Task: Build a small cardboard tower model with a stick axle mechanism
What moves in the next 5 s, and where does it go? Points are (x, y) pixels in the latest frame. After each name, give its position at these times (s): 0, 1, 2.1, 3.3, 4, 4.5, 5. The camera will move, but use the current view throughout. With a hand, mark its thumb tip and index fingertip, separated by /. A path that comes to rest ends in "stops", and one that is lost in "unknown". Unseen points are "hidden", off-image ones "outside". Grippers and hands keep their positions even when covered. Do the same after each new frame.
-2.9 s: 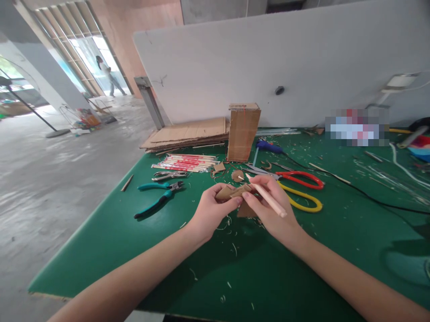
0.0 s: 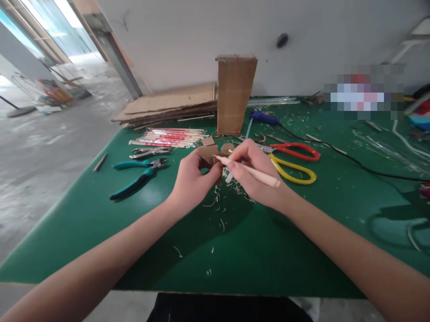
pale wooden pencil: (249, 171) (276, 167) (254, 169) (260, 160) (258, 165) (254, 178) (252, 181)
irregular cardboard piece: (208, 155) (206, 153) (214, 159) (215, 160) (208, 157) (211, 164) (210, 163)
small cardboard template: hidden (217, 156) (222, 164) (226, 151) (216, 155) (218, 160) (218, 159)
left hand: (224, 163)/(223, 160) (218, 161)/(218, 155) (228, 172)/(226, 167) (229, 167)/(221, 149) (222, 161)/(219, 158) (225, 167)/(219, 164) (223, 167)/(219, 164)
right hand: (232, 161)/(236, 165) (250, 156)/(254, 162) (235, 166)/(231, 157) (233, 155)/(242, 149) (238, 158)/(239, 151) (230, 168)/(234, 166) (230, 169)/(235, 167)

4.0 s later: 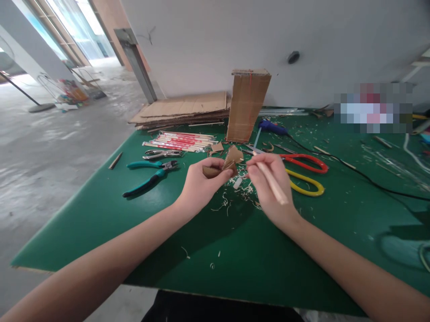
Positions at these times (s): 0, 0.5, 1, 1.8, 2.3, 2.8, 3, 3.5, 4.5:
pale wooden pencil: (270, 179) (266, 192) (264, 193) (255, 200) (254, 200) (271, 174) (258, 171) (252, 176) (265, 177)
irregular cardboard piece: (222, 167) (223, 174) (223, 173) (224, 176) (225, 176) (214, 167) (213, 165) hidden hidden
small cardboard template: (229, 166) (231, 171) (231, 169) hidden hidden (218, 177) (215, 174) hidden hidden
small grey blade: (238, 182) (238, 182) (238, 182) (238, 182) (238, 182) (238, 182) (238, 182) (235, 178) (227, 169)
left hand: (235, 172)/(231, 169) (237, 178)/(231, 174) (235, 178)/(231, 175) (233, 181)/(231, 175) (234, 182)/(231, 175) (220, 175)/(213, 147) (217, 175)/(211, 144) (233, 183)/(233, 177) (225, 170)/(231, 167)
right hand: (251, 171)/(251, 164) (243, 179)/(247, 178) (243, 180)/(247, 179) (238, 186)/(241, 187) (237, 187)/(241, 188) (256, 168)/(258, 163) (249, 175)/(243, 165) (242, 183)/(238, 177) (257, 169)/(249, 174)

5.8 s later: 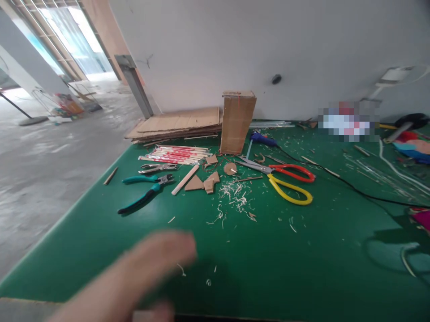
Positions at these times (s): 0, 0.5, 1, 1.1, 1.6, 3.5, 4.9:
red and yellow handled scissors: (271, 173) (271, 173) (271, 173) (271, 173) (271, 173) (271, 173) (293, 158)
irregular cardboard piece: (202, 182) (202, 182) (202, 182) (202, 182) (202, 182) (202, 182) (214, 173)

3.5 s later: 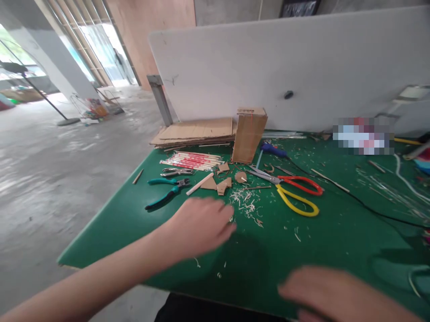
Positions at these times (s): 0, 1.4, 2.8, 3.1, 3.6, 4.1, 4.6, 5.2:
red and yellow handled scissors: (279, 182) (299, 174) (299, 178) (297, 178) (284, 196) (279, 199) stops
irregular cardboard piece: (216, 183) (228, 182) (261, 192) (258, 182) (235, 169) (247, 176) stops
triangular cardboard offcut: hidden hidden (270, 184) (271, 179) (241, 161) (256, 168) stops
left hand: (224, 230)/(217, 225) (223, 189)/(222, 183) (255, 211)/(253, 178) (255, 193)/(252, 199) (240, 182)/(238, 182) (249, 191)/(249, 188) (247, 190)/(249, 187) (248, 191)/(248, 193)
right hand: (292, 274)/(271, 261) (287, 177)/(293, 178) (268, 188)/(268, 185) (271, 186)/(266, 188) (279, 207)/(286, 208) (274, 211)/(280, 211) (275, 212)/(276, 210) (273, 213)/(274, 207)

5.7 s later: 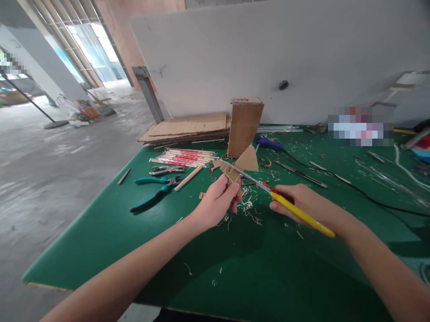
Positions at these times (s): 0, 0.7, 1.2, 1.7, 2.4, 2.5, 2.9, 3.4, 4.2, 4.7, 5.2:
red and yellow handled scissors: (272, 192) (271, 194) (267, 192) (264, 190) (276, 186) (275, 191) (277, 191) (277, 193) (281, 194) (280, 194) (266, 193)
irregular cardboard piece: (235, 169) (234, 169) (234, 169) (229, 168) (225, 166) (223, 165) (230, 173) (233, 176) (234, 177) (234, 177) (229, 174)
triangular cardboard offcut: (248, 159) (248, 159) (247, 158) (261, 169) stops
left hand: (239, 183)/(238, 191) (237, 181)/(235, 189) (238, 180)/(233, 188) (236, 179)/(231, 187) (232, 174)/(228, 176) (232, 175)/(228, 177) (233, 179)/(225, 186) (236, 184)/(233, 189) (237, 185)/(235, 191) (237, 184)/(234, 191) (232, 179)/(231, 184)
right hand: (268, 208)/(274, 205) (265, 206)/(277, 207) (262, 203)/(275, 205) (257, 200)/(274, 204) (269, 200)/(279, 198) (270, 203)/(277, 200) (274, 205)/(274, 199) (276, 208)/(272, 197) (279, 212)/(274, 201) (276, 208)/(272, 201) (261, 203)/(277, 206)

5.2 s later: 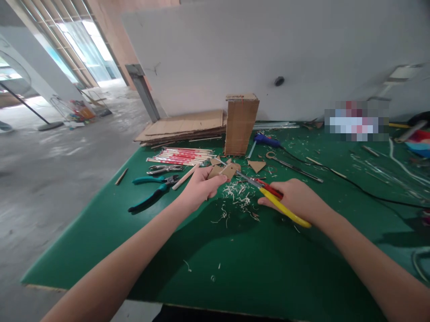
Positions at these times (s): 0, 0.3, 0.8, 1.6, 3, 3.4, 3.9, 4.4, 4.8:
red and yellow handled scissors: (263, 189) (267, 180) (273, 178) (274, 187) (269, 191) stops
irregular cardboard piece: (225, 171) (219, 167) (216, 165) (216, 160) (221, 166) stops
left hand: (228, 176)/(227, 181) (223, 173)/(219, 176) (222, 169)/(215, 170) (222, 165)/(219, 168) (230, 173)/(228, 175) (229, 172)/(226, 174) (226, 169)/(222, 173) (229, 172)/(224, 175) (230, 173)/(227, 175)
right hand: (258, 199)/(274, 201) (260, 191)/(274, 195) (265, 188)/(277, 190) (272, 202)/(274, 198) (267, 203)/(268, 198) stops

